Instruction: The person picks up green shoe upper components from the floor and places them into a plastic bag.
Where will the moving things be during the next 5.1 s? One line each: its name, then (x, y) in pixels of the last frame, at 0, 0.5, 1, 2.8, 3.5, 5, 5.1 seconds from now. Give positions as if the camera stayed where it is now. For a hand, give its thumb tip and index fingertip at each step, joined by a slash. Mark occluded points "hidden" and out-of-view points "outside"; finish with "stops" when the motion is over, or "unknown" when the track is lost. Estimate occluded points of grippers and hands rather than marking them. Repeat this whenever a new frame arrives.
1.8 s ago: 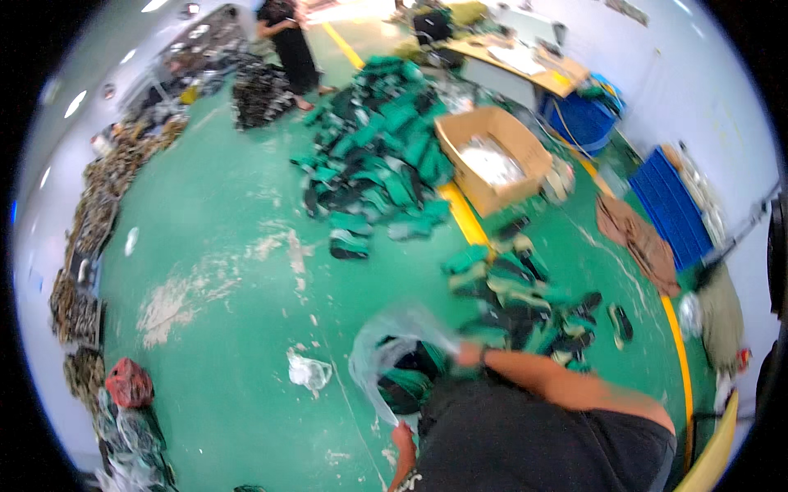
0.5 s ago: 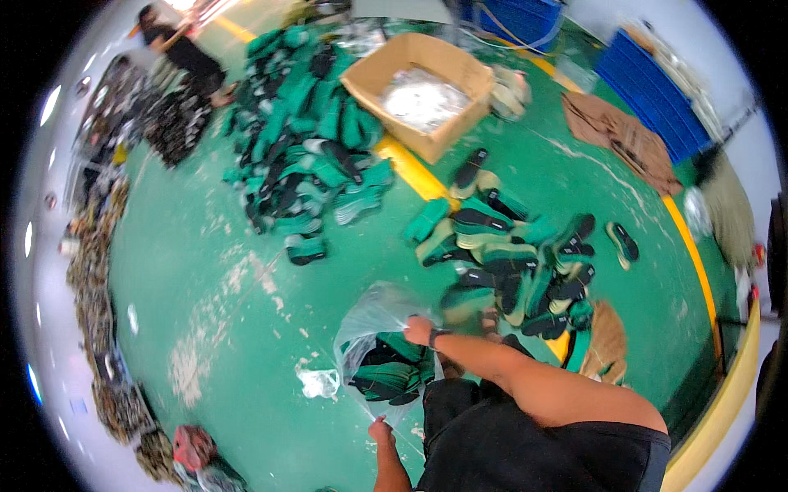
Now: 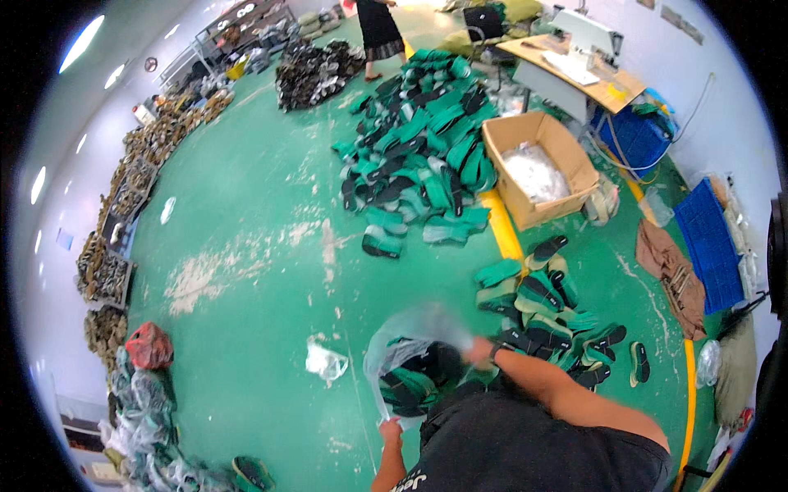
large clear plastic bag: (412, 365) (414, 365) (417, 367) (422, 363) (425, 365) stops
left hand: (397, 421)/(399, 419) (399, 418)/(393, 421) (401, 419)/(397, 421) (389, 440)/(385, 440) (392, 430)/(392, 435) (416, 437)/(420, 441) (423, 441)/(428, 446)
right hand: (466, 358)/(468, 354) (460, 355)/(471, 349) (464, 355)/(468, 357) (544, 310)/(550, 296) (538, 301)/(547, 292) (478, 382)/(477, 383) (475, 395)/(475, 400)

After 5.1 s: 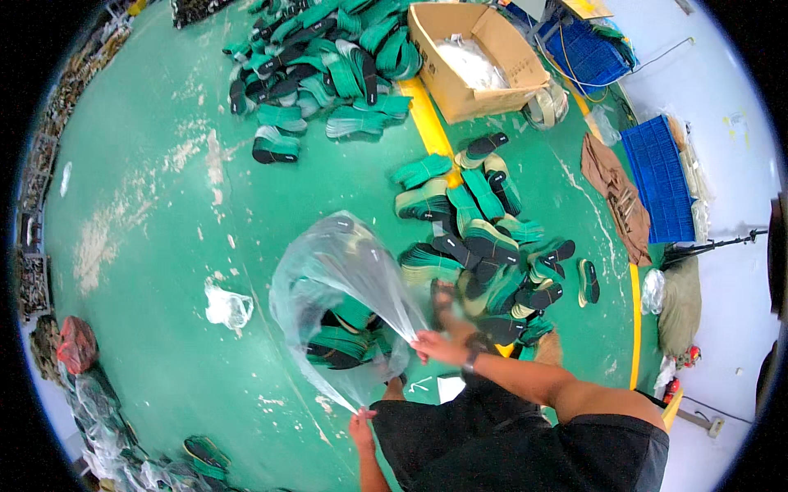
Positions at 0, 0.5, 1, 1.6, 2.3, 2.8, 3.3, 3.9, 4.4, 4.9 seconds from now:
large clear plastic bag: (341, 307) (305, 296) (367, 278) (324, 300) (344, 295) (308, 314) (314, 306) (326, 317) (311, 330) (338, 306)
bundle of green and black insoles: (490, 241) (490, 241) (490, 241) (483, 234) (474, 228) (322, 365) (313, 384) stops
left hand: (356, 412)/(364, 417) (253, 364)/(260, 369) (298, 398)/(302, 409) (307, 406)/(308, 407) (297, 415)/(313, 424) (306, 423)/(312, 420) (297, 416)/(307, 415) (331, 421)/(336, 421) (249, 386)/(253, 388) (258, 366)/(259, 373)
right hand: (412, 343)/(414, 348) (332, 244)/(336, 251) (395, 243)/(396, 247) (486, 251)/(499, 227) (456, 297)/(456, 260) (321, 384)/(313, 347) (344, 353)/(343, 320) (410, 371)/(425, 368) (342, 276)/(355, 281) (367, 270)/(374, 283)

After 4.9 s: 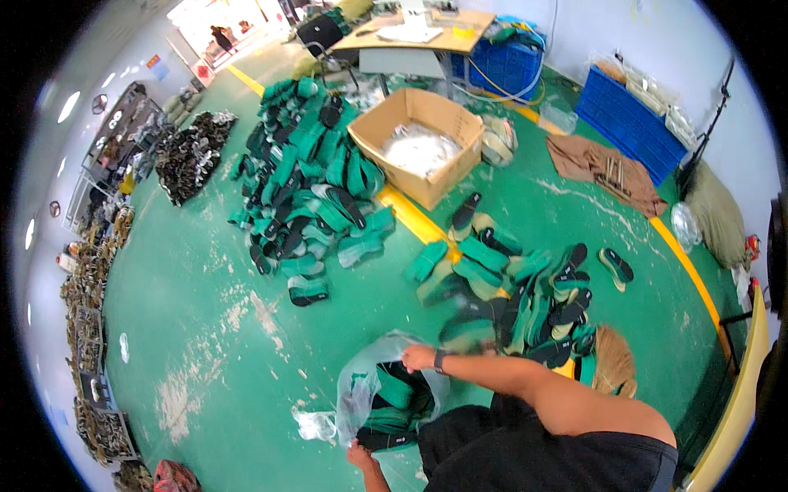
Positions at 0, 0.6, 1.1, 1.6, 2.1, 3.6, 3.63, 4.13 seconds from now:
large clear plastic bag: (390, 391) (383, 407) (398, 403) (401, 397) (391, 402) (387, 411) (386, 413) (388, 407)
bundle of green and black insoles: hidden hidden hidden hidden hidden (428, 411) (425, 411) (403, 396)
left hand: (352, 445)/(354, 449) (382, 476)/(381, 482) (388, 471)/(384, 477) (383, 477)/(383, 481) (395, 476)/(394, 475) (383, 485)/(395, 478) stops
right hand: (396, 364)/(405, 370) (396, 383)/(407, 389) (417, 380)/(422, 379) (519, 352)/(529, 354) (506, 321)/(520, 338) (418, 413)/(423, 416) (417, 407)/(422, 409) (426, 420)/(429, 395)

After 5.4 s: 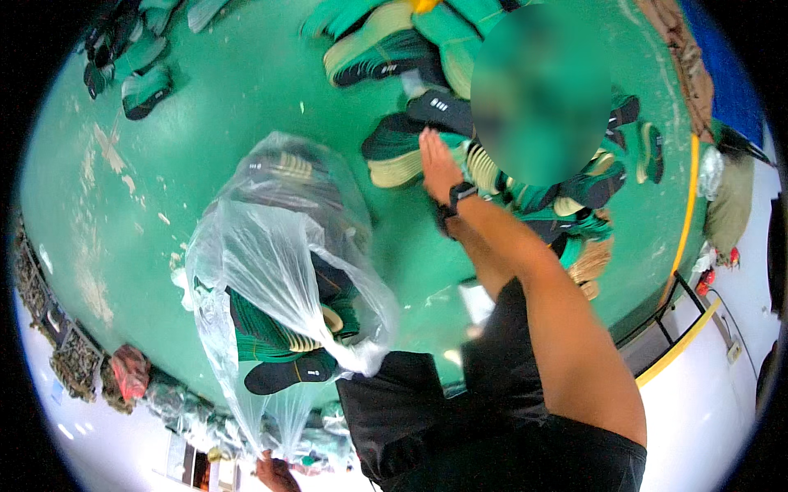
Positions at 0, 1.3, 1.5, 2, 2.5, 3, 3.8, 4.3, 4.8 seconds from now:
large clear plastic bag: (286, 277) (239, 362) (237, 379) (251, 363) (264, 358) (229, 462) (328, 280) (327, 297) (318, 308)
bundle of green and black insoles: (403, 153) (303, 388) (262, 366) (264, 414) stops
bundle of green and black insoles: (441, 111) (441, 111) (441, 111) (441, 111) (441, 111) (441, 111) (449, 105) (421, 123) (432, 148)
left hand: (266, 456)/(266, 450) (278, 449)/(277, 435) (289, 448)/(289, 437) (282, 444)/(284, 434) (315, 438)/(321, 439) (239, 476)/(243, 471) (286, 445)/(284, 445) (308, 466)/(316, 466) (284, 465)/(289, 453)
right hand: (436, 163)/(427, 138) (314, 399)/(288, 367) (266, 377)/(249, 351) (339, 334)/(332, 310) (361, 412)/(368, 418) outside (466, 124)/(490, 113) (426, 151)/(443, 109) (441, 163)/(459, 126)

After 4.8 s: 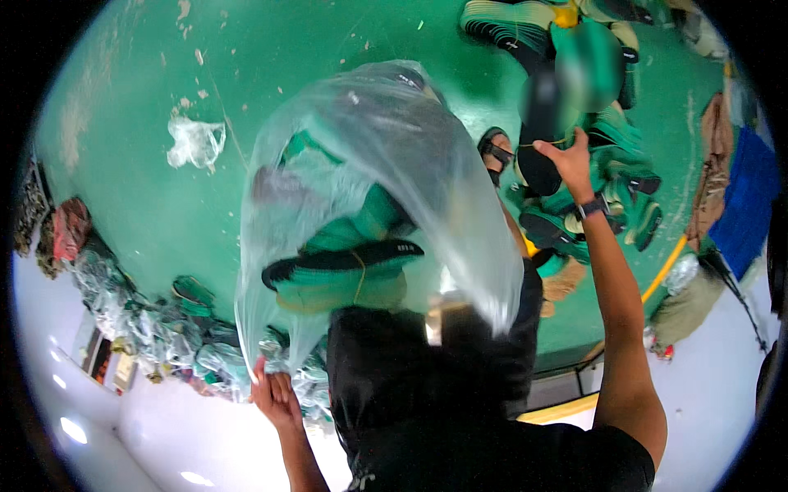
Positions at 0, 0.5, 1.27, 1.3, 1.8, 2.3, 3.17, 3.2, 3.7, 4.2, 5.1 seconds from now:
large clear plastic bag: (363, 209) (303, 258) (307, 287) (305, 285) (365, 184) (361, 198) (366, 201) (361, 201) (267, 253) (267, 276) (241, 296)
bundle of green and black insoles: (548, 129) (295, 350) (282, 251) (282, 251) hidden hidden hidden hidden hidden hidden hidden
bundle of green and black insoles: (507, 27) (507, 27) (507, 27) (507, 27) (507, 27) (499, 27) (460, 25) (461, 23) (247, 369) (282, 294) (251, 248)
left hand: (255, 378)/(265, 364) (247, 373)/(243, 344) (261, 359)/(273, 361) (258, 357)/(269, 359) (267, 344)/(271, 342) (289, 350)/(285, 341) (276, 373)/(287, 372) (269, 376)/(279, 370) (270, 370)/(267, 352) (278, 373)/(274, 356) (242, 385)/(255, 383)
right hand: (544, 143)/(565, 126) (349, 352)/(309, 299) (470, 349)/(486, 326) (461, 350)/(477, 329) (539, 52)/(532, 28) (514, 38)/(494, 8) (455, 29)/outside (453, 25)/outside (326, 379)/(268, 313) (392, 306)/(350, 249) (408, 239)/(453, 217)

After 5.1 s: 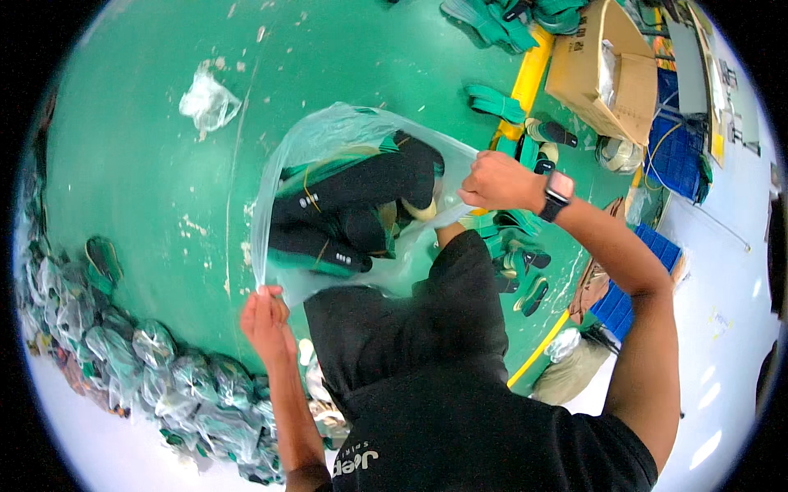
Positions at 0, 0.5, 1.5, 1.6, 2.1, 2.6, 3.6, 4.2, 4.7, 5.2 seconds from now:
large clear plastic bag: (355, 199) (345, 209) (366, 188) (361, 189) (344, 200) (352, 195) (352, 198) (365, 183) (359, 174) (422, 157)
bundle of green and black insoles: (351, 182) (328, 200) (359, 171) stops
bundle of green and black insoles: (495, 103) (495, 103) (495, 103) (495, 103) (497, 103) (537, 137) (321, 228) stops
left hand: (259, 298)/(275, 298) (262, 300)/(277, 299) (241, 273)/(244, 267) (254, 273)/(256, 269) (277, 325)/(277, 330) (275, 316)/(285, 319) (280, 308)/(287, 306) (218, 253)/(227, 263) (256, 247)/(252, 254) (392, 179)/(395, 124)
right hand: (466, 198)/(484, 193) (350, 208)/(325, 176) (497, 194)/(491, 183) (519, 135)/(518, 125) (494, 108)/(501, 89) (548, 154)/(551, 140) (391, 261)/(384, 217) (488, 216)/(489, 213) (498, 174)/(517, 171) (506, 177)/(516, 173)

